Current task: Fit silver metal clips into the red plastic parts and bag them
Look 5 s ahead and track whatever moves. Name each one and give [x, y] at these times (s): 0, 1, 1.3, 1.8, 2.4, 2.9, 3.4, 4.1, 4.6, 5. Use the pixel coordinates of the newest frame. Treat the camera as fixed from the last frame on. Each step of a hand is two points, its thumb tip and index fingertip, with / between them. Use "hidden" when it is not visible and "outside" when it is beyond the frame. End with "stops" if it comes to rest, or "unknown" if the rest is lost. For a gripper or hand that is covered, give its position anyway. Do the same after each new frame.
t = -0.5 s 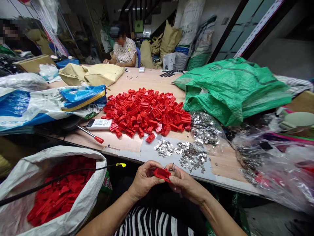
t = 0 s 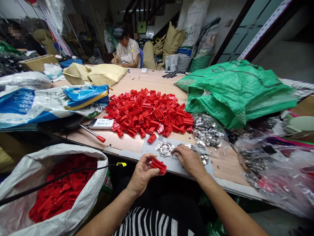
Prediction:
red plastic part: [158, 166] [157, 164] [155, 162] [156, 159] [153, 156] [153, 157] [153, 157] [149, 158] [155, 163] [157, 164]
small silver metal clip: hidden hidden [172, 153] [161, 162] [162, 155] [159, 161] [158, 160] [160, 159] [161, 162] hidden
left hand: [161, 169]/[156, 157] [159, 166]/[155, 156] [157, 163]/[154, 152] [158, 160]/[157, 149] [158, 161]/[155, 152] [158, 162]/[160, 152] [158, 162]/[160, 152] [156, 161]/[153, 154] [152, 156]/[155, 158] [154, 157]/[155, 159]
right hand: [177, 152]/[174, 151] [176, 152]/[171, 150] [174, 152]/[172, 153] [163, 163]/[161, 166] [164, 162]/[160, 154] [164, 163]/[160, 161] [162, 162]/[159, 162] [163, 162]/[159, 159] [161, 166]/[155, 157] [162, 165]/[156, 160]

